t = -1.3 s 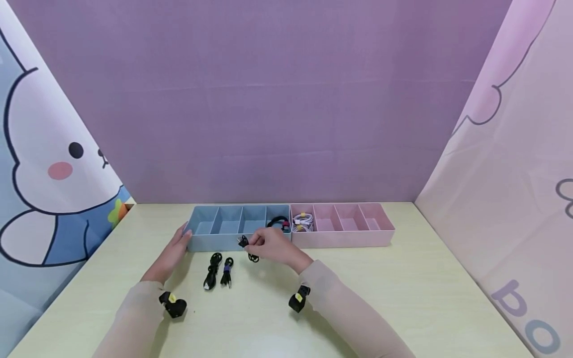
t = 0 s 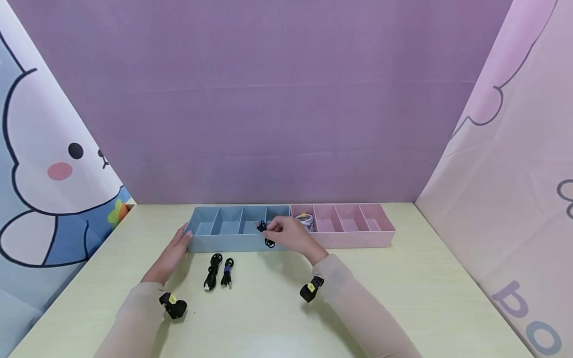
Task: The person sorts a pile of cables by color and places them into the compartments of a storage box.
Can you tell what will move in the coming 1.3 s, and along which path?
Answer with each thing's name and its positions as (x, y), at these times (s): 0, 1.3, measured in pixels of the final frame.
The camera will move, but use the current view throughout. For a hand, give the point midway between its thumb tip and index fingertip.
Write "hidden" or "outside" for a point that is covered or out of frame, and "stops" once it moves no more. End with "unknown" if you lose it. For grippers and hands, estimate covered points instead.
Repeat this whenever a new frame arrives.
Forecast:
black cable with yellow tie: (266, 234) (274, 222)
right hand: (263, 235) (272, 223)

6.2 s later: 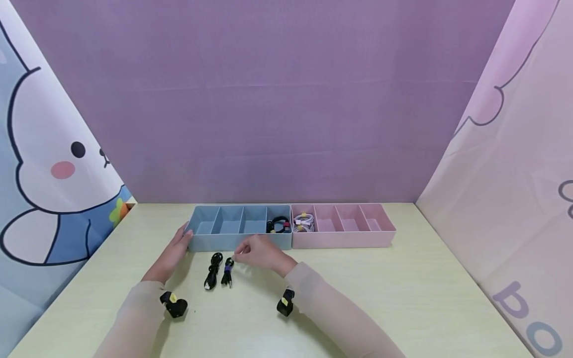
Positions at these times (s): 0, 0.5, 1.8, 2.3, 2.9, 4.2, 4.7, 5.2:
right hand: (231, 258) (227, 267) (227, 275) (231, 276) (227, 275) (225, 270) stops

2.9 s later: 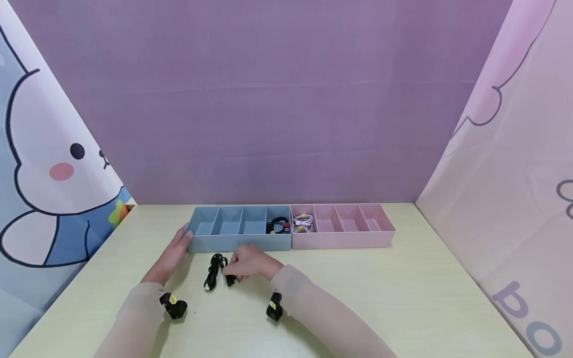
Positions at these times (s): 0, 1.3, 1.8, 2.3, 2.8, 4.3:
black cable with purple tie: (227, 271) (229, 269) (229, 266) (230, 266) (231, 261) (242, 250)
right hand: (226, 276) (225, 270) (226, 268) (227, 267) (228, 263) (238, 253)

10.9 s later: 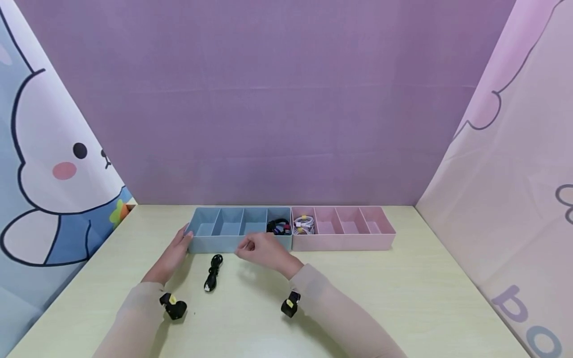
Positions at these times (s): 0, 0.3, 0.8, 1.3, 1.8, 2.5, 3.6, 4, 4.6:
right hand: (234, 254) (232, 257) (226, 262) (222, 268) (217, 270) stops

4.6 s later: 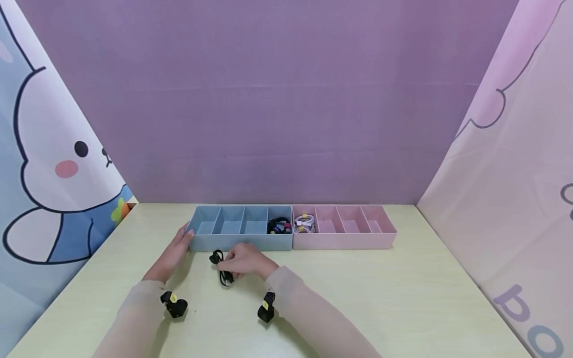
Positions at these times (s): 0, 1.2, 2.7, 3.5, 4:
larger black bundled cable: (222, 267) (228, 259) (242, 244) (254, 236) (260, 233)
right hand: (219, 271) (225, 260) (238, 246) (251, 237) (257, 233)

